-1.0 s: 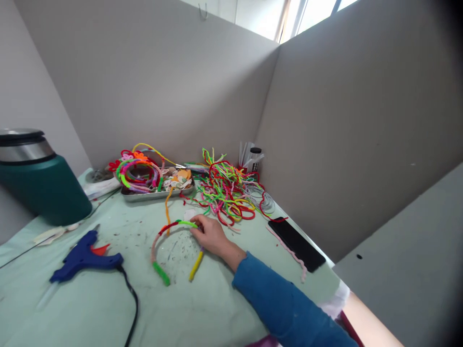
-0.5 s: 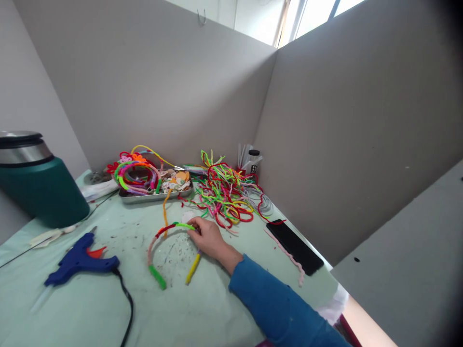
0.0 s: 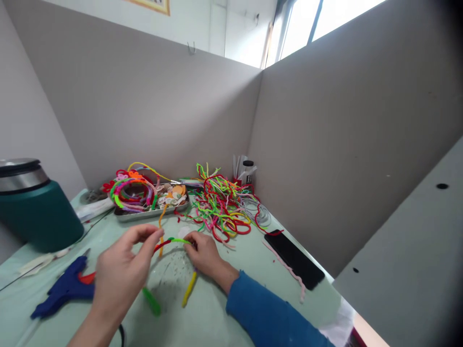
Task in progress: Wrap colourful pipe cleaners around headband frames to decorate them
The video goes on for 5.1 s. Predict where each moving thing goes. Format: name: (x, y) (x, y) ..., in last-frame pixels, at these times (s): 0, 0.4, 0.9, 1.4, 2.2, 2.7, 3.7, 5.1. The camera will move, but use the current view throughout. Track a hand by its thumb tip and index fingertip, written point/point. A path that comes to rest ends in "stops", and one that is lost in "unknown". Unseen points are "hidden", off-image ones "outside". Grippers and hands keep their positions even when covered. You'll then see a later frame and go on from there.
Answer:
multicoloured wrapped headband: (172, 240) (171, 244) (170, 247) (170, 248) (173, 254) stops
red pipe cleaner: (190, 219) (190, 219) (190, 219) (190, 219) (190, 219) (190, 219) (190, 219) (202, 205)
green pipe cleaner: hidden (198, 229) (198, 229) (198, 229) (198, 229) (198, 229) (198, 229) (205, 211)
tangled pile of colourful pipe cleaners: (220, 202) (220, 202) (220, 202) (220, 202) (220, 202) (217, 197) (216, 198) (211, 195)
left hand: (155, 241)/(154, 236) (168, 249)/(174, 236) (162, 251)/(168, 247) (164, 252)/(169, 249) (166, 252)/(170, 251) (166, 251)/(170, 251) (152, 247)/(157, 245) (145, 243)/(149, 241)
right hand: (187, 246)/(184, 243) (184, 247)/(180, 245) (183, 250)/(179, 249) (185, 244)/(184, 243) (210, 228)/(208, 230) (219, 217)/(219, 220) (217, 223)/(216, 223) (218, 203)/(218, 208)

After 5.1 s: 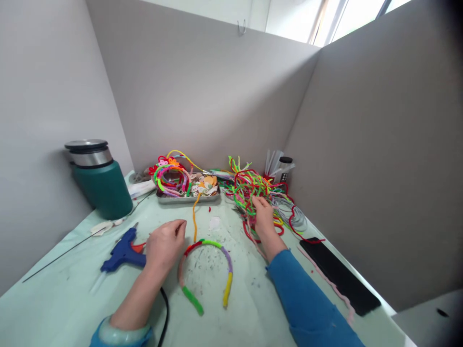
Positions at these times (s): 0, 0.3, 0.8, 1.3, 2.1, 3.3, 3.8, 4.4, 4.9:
red pipe cleaner: (236, 198) (245, 200) (228, 196) (205, 221) (206, 216) (208, 214) (207, 211) (202, 221) (202, 232)
green pipe cleaner: (240, 204) (242, 206) (237, 213) (209, 218) (230, 215) (233, 221) stops
left hand: (184, 225)/(186, 225) (187, 226)/(189, 226) (189, 228)/(191, 227) (194, 226)/(195, 219) (190, 227)/(192, 227) (188, 223)/(190, 225) (189, 218)/(188, 215) (196, 223)/(194, 212) (202, 233)/(205, 234)
right hand: (253, 198)/(253, 203) (259, 196)/(257, 200) (243, 205)/(241, 208) (218, 223)/(218, 226) (254, 200)/(252, 203) (225, 215)/(220, 225) (223, 214)/(217, 221) (208, 228)/(206, 236) (207, 234)/(208, 239)

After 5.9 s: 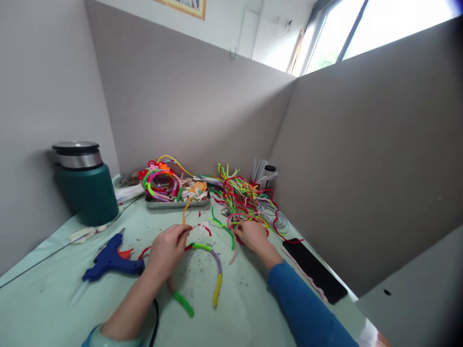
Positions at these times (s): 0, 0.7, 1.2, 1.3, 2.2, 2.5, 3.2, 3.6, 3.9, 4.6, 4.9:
red pipe cleaner: (192, 227) (189, 225) (187, 224) (185, 224) (177, 214) (183, 220) (182, 223) (162, 241) (165, 243) (180, 224) (190, 226)
red and yellow scissors: hidden (241, 230) (251, 231) (259, 231) (197, 231) (194, 234) (195, 235) (207, 222) (194, 235) (208, 223) (211, 221)
left hand: (187, 232)/(192, 230) (185, 230)/(189, 226) (181, 230)/(187, 224) (180, 229)/(185, 223) (174, 218)/(173, 217) (182, 222)/(182, 223) (182, 223)/(182, 225) (163, 214)/(163, 213) (145, 210)/(145, 215) (174, 220)/(174, 208) (187, 230)/(191, 229)
right hand: (234, 229)/(241, 232) (237, 207)/(235, 209) (256, 235)/(252, 227) (271, 239)/(261, 230) (191, 240)/(190, 232) (186, 241)/(191, 237) (188, 238)/(193, 238) (200, 221)/(200, 221) (184, 242)/(184, 233) (199, 230)/(200, 222) (201, 225)/(202, 217)

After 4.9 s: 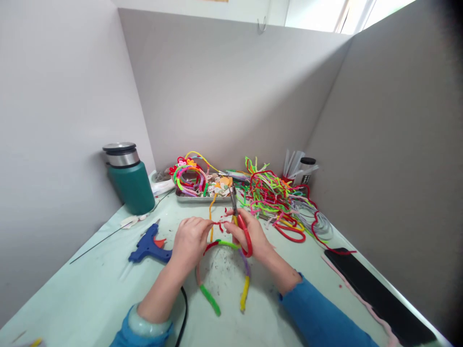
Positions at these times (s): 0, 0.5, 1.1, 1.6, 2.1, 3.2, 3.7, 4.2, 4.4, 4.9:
red pipe cleaner: (216, 223) (209, 208) (218, 212) (212, 224) (202, 218) (196, 215) (209, 211) (209, 227) (212, 228) (216, 224)
red and yellow scissors: (237, 220) (229, 231) (226, 234) (230, 233) (236, 238) hidden (183, 246) stops
left hand: (213, 227)/(217, 226) (211, 220)/(212, 224) (212, 226)/(218, 228) (210, 224)/(214, 228) (206, 220)/(207, 225) (198, 218)/(203, 223) (193, 216)/(201, 218) (206, 221)/(213, 221) (207, 223)/(214, 223) (206, 225)/(211, 216)
right hand: (227, 223)/(228, 215) (222, 241)/(223, 229) (217, 241)/(223, 240) (222, 233)/(230, 235) (232, 249)/(238, 229) (222, 219)/(223, 216) (224, 210)/(226, 210) (344, 312)/(347, 310) (249, 257)/(248, 258) (225, 230)/(226, 234)

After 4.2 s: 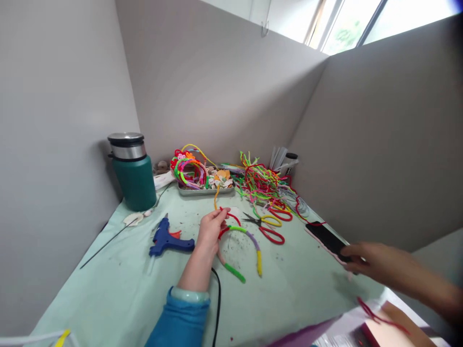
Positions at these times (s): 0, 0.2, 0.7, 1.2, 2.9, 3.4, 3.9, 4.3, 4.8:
red pipe cleaner: (229, 215) (232, 215) (233, 212) (233, 215) (223, 212) (219, 209) (217, 211) (216, 212) (221, 212)
red and yellow scissors: (263, 225) (263, 225) (263, 225) (257, 217) (254, 208) (241, 205) (239, 202) (238, 199) (252, 194)
orange pipe cleaner: (216, 200) (216, 200) (216, 200) (216, 200) (216, 200) (216, 200) (216, 200) (225, 197) (231, 198)
left hand: (229, 210)/(230, 210) (231, 211)/(232, 211) (227, 213)/(228, 205) (230, 219)/(232, 218) (224, 219)/(227, 217) (222, 214)/(225, 215) unknown
right hand: (331, 259)/(331, 258) (270, 233)/(266, 234) (241, 216)/(240, 219) (259, 224)/(260, 221) (251, 207)/(248, 211) (238, 208)/(235, 207) (239, 204)/(235, 202) (237, 203)/(233, 202) (245, 200)/(241, 199)

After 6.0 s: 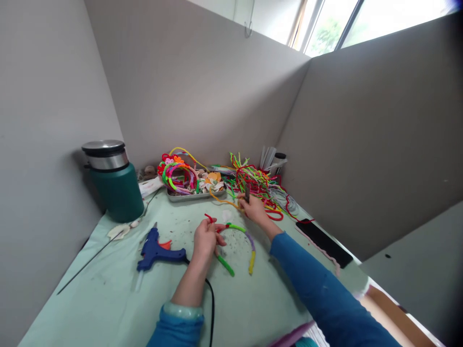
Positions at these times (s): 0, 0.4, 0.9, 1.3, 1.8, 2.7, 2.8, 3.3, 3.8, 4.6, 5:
red pipe cleaner: (209, 217) (208, 216) (208, 213) (209, 214) (209, 214) (221, 216) stops
left hand: (215, 224)/(217, 221) (214, 220)/(216, 219) (215, 218)/(217, 218) (215, 219)/(217, 218) (216, 219)/(218, 219) (223, 221)/(226, 226) (224, 220)/(227, 226) (220, 217)/(223, 224) (218, 217)/(219, 221) (222, 221)/(225, 224) (219, 220)/(220, 225)
right hand: (239, 203)/(235, 203) (237, 204)/(233, 204) (237, 204)/(233, 205) (237, 204)/(233, 204) (240, 205)/(246, 201) (229, 213)/(220, 212) (228, 216)/(221, 215) (227, 217)/(225, 221) (229, 215)/(226, 217) (226, 213)/(223, 216) (230, 213)/(224, 211)

